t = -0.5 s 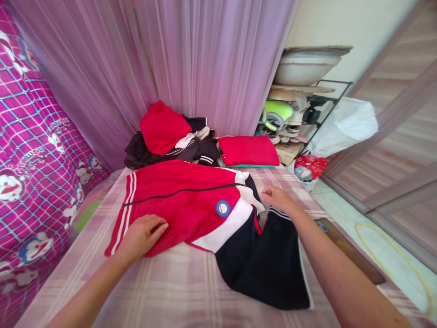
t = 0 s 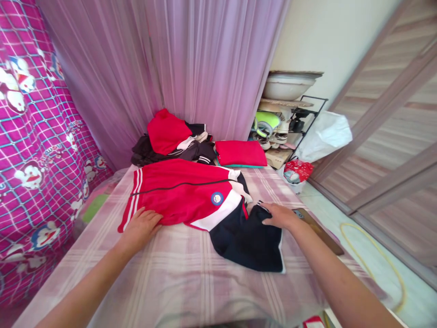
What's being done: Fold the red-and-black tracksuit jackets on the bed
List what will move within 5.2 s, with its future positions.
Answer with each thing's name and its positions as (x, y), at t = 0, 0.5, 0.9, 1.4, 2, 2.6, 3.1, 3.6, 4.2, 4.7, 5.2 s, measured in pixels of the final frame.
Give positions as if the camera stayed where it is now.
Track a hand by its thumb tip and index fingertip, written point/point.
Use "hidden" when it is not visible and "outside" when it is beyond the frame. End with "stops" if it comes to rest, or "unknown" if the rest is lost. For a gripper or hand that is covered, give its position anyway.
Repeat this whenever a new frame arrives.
red, black and white tracksuit jacket: (197, 196) (200, 193) (194, 195) (195, 199) (193, 211) (193, 214) (189, 213) (190, 213) (184, 210) stops
left hand: (161, 224)/(163, 220) (151, 218)/(154, 209) (130, 227)/(138, 216) (123, 218)/(127, 218) (148, 212)/(144, 214) (164, 209)/(163, 199) (161, 203)/(161, 201) (147, 174)/(147, 173) (148, 177)/(147, 171) (147, 206)/(149, 198) (132, 246)/(138, 240)
right hand: (264, 221)/(259, 208) (264, 149)/(264, 141) (241, 200)/(244, 204) (251, 199)/(254, 206) (234, 173)/(235, 177) (223, 166)/(223, 163) (202, 169)/(199, 169) (206, 159)/(207, 160) (201, 169)/(202, 162) (202, 192)/(201, 185) (235, 223)/(234, 220)

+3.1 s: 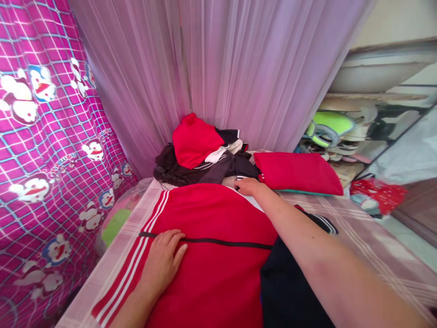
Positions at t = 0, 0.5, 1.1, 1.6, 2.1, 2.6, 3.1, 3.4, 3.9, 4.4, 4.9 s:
red, black and white tracksuit jacket: (222, 262) (221, 257) (215, 254) (215, 256) (222, 276) (227, 279) (229, 284) (233, 293) (231, 279) (239, 275) (238, 282)
left hand: (184, 245)/(185, 238) (168, 193)/(169, 190) (169, 200)/(169, 190) (166, 250)/(169, 232) outside/(148, 323) outside outside outside outside outside outside
right hand: (237, 190)/(232, 190) (243, 178)/(244, 177) (237, 192)/(237, 180) (244, 235)/(239, 220) (320, 325)/(309, 308) (359, 321)/(349, 306) outside outside (340, 278)/(342, 272) (363, 257)/(356, 243) (344, 313)/(348, 302)

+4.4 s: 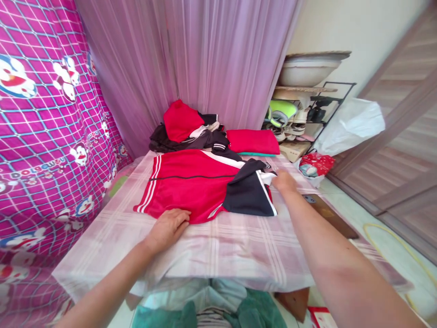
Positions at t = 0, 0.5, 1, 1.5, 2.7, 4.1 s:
left hand: (187, 223)/(190, 222) (151, 220)/(154, 212) (141, 212)/(149, 212) (168, 216)/(174, 209) (186, 196)/(188, 189) (176, 188)/(179, 183)
right hand: (275, 177)/(275, 173) (258, 199)/(265, 200) (277, 200)/(272, 197) (267, 216)/(269, 219) (231, 165)/(231, 167) (216, 168)/(218, 164)

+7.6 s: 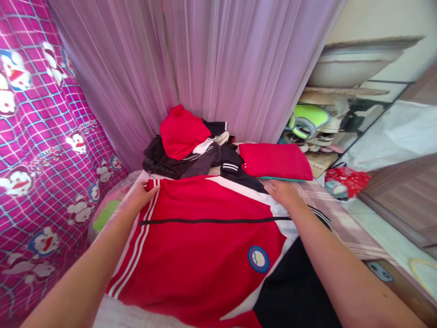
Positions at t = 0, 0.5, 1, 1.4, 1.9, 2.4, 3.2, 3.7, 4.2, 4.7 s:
red, black and white tracksuit jacket: (218, 241) (218, 243) (216, 239) (214, 240) (219, 234) (220, 232) (223, 239) (221, 243) (218, 242) (213, 243)
left hand: (159, 186)/(151, 184) (152, 186)/(149, 188) (147, 196)/(145, 200) (138, 223)/(140, 228) unknown
right hand: (266, 187)/(269, 184) (264, 184)/(266, 185) (249, 201)/(246, 192) (265, 221)/(260, 217) (292, 236)/(299, 241) (292, 223)/(296, 221) (296, 224)/(300, 224) (273, 216)/(267, 207) (158, 214)/(154, 207) (155, 190)/(155, 186)

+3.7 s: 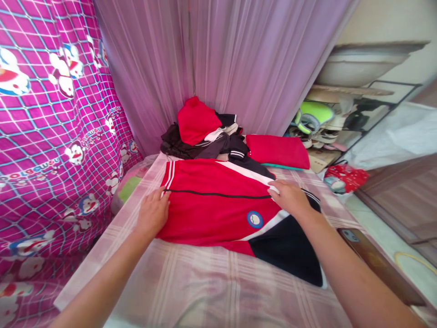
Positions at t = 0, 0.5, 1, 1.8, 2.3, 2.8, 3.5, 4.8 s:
red, black and white tracksuit jacket: (227, 207) (223, 208) (219, 209) (222, 210) (225, 208) (228, 206) (232, 209) (230, 217)
left hand: (168, 202)/(171, 194) (182, 208)/(180, 196) (182, 208)/(180, 197) (158, 199)/(159, 197) (178, 210)/(179, 198) (179, 208)/(179, 195) (175, 205)/(174, 193) (215, 254)/(221, 244)
right hand: (270, 191)/(266, 185) (177, 184)/(173, 179) (172, 167)/(171, 165) (173, 163)/(174, 164) (202, 189)/(201, 179) (290, 207)/(289, 198) (335, 202)/(323, 201) (318, 266)/(308, 256)

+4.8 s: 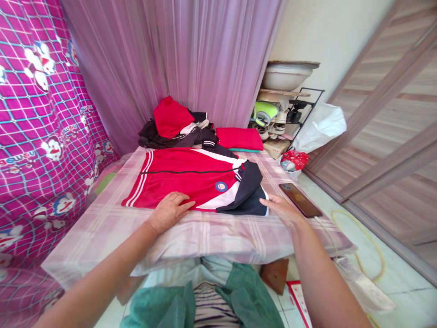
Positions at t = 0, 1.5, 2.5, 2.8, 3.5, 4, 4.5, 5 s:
left hand: (190, 210)/(195, 204) (188, 208)/(189, 208) (187, 208)/(188, 207) (184, 205)/(186, 204) (184, 205)/(186, 203) (200, 202)/(199, 199) (213, 192)/(210, 185) (226, 186)/(223, 179)
right hand: (258, 200)/(255, 199) (255, 135)/(252, 132) (249, 162)/(249, 161) (221, 141)/(219, 129) (247, 183)/(246, 181) (230, 188)/(227, 179) (234, 190)/(235, 183) (237, 185)/(235, 181)

